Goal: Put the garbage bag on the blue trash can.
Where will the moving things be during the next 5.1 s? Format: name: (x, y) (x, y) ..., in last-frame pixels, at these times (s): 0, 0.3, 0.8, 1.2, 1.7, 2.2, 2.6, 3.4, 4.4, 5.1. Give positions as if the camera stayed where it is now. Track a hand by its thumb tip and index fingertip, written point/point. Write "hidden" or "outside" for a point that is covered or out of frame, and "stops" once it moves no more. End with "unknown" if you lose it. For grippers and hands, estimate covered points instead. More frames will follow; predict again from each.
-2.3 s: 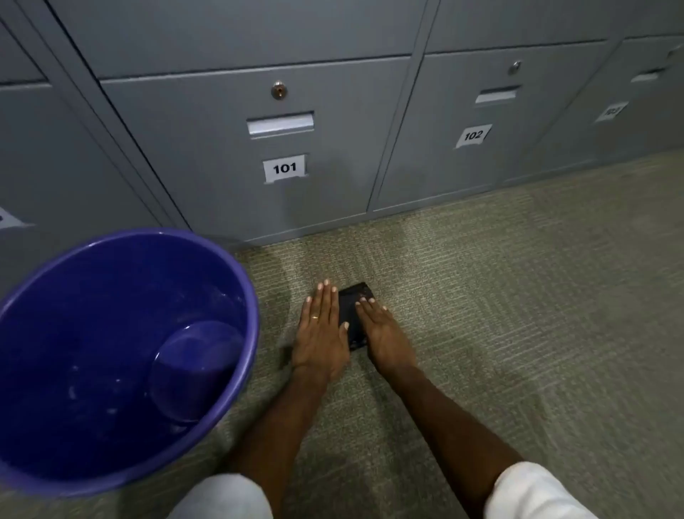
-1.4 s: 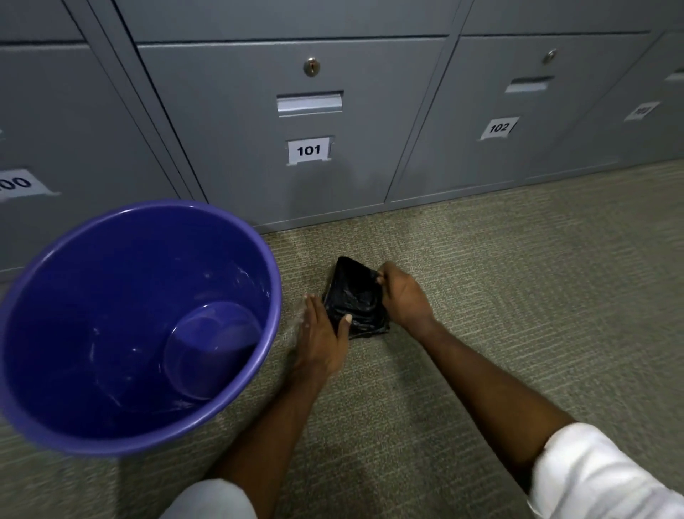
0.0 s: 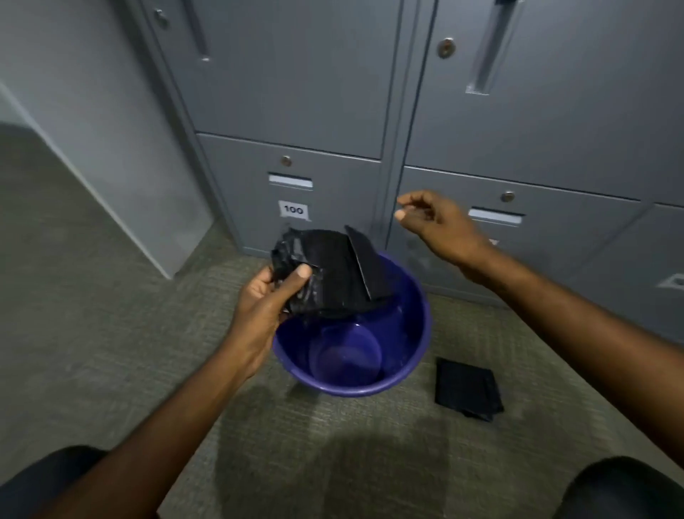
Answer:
black garbage bag: (331, 273) (307, 314) (297, 322) (323, 321) (312, 349) (322, 359) (353, 324) (376, 351) (347, 324) (347, 352)
blue plastic trash can: (352, 332) (352, 332) (352, 332) (352, 332) (352, 332) (352, 332) (352, 332) (352, 332) (352, 332) (346, 355)
left hand: (309, 272)/(309, 258) (309, 278)/(303, 277) (234, 287)/(230, 282) (259, 294)/(260, 291) (266, 286)/(271, 283) (277, 289)/(270, 282) (293, 310)/(301, 279) (304, 414)/(297, 323) (294, 277)/(286, 287) (300, 280)/(283, 307)
right hand: (399, 214)/(397, 204) (305, 289)/(283, 259) (347, 347)/(370, 334) (373, 303)/(339, 273) (339, 345)/(325, 347) (307, 323)/(290, 318) (382, 332)/(370, 286) (444, 370)/(408, 302) (380, 265)/(379, 255) (381, 260)/(391, 272)

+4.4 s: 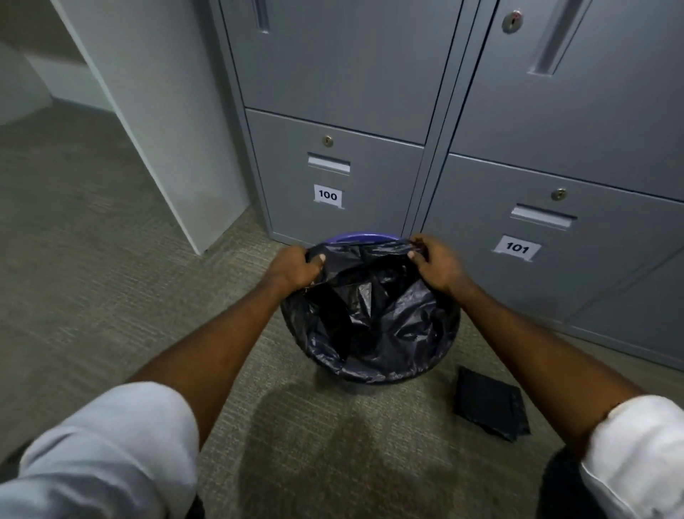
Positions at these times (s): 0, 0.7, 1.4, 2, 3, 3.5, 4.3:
black garbage bag: (371, 310) (369, 337) (381, 360) (379, 336) (374, 335) (385, 333) (389, 335)
blue plastic trash can: (371, 310) (368, 336) (380, 360) (378, 338) (373, 340) (382, 336) (386, 337)
left hand: (322, 254)/(313, 265) (329, 255)/(308, 282) (327, 262)/(336, 282) (294, 244)/(293, 282) (289, 294)/(291, 298) (311, 301)/(310, 283) (316, 302)/(317, 290)
right hand: (412, 254)/(412, 245) (415, 247)/(423, 261) (428, 291)/(428, 298) (399, 261)/(406, 266) (392, 261)/(399, 259) (361, 335)/(350, 336) (375, 333)/(362, 332)

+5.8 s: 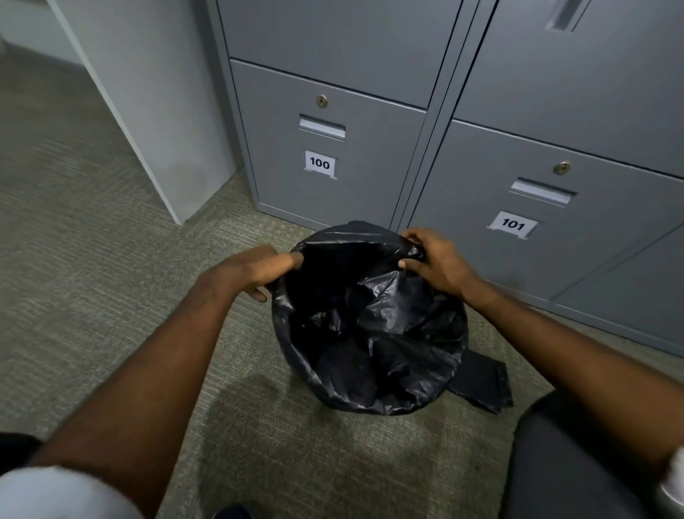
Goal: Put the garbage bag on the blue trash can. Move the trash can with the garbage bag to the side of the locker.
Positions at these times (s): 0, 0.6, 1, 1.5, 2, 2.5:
black garbage bag: (370, 319) (345, 329) (345, 332) (337, 328) (265, 201) (183, 157)
blue plastic trash can: (370, 322) (345, 332) (346, 334) (337, 330) (268, 220) (188, 172)
left hand: (301, 262)/(296, 280) (309, 243)/(300, 253) (302, 225)/(294, 248) (237, 288)/(253, 297) (125, 147)/(155, 148) (90, 131)/(112, 120)
right hand: (404, 263)/(405, 239) (373, 245)/(376, 264) (427, 287)/(434, 281) (427, 330)/(417, 327) (375, 205)/(368, 206) (264, 163)/(258, 159)

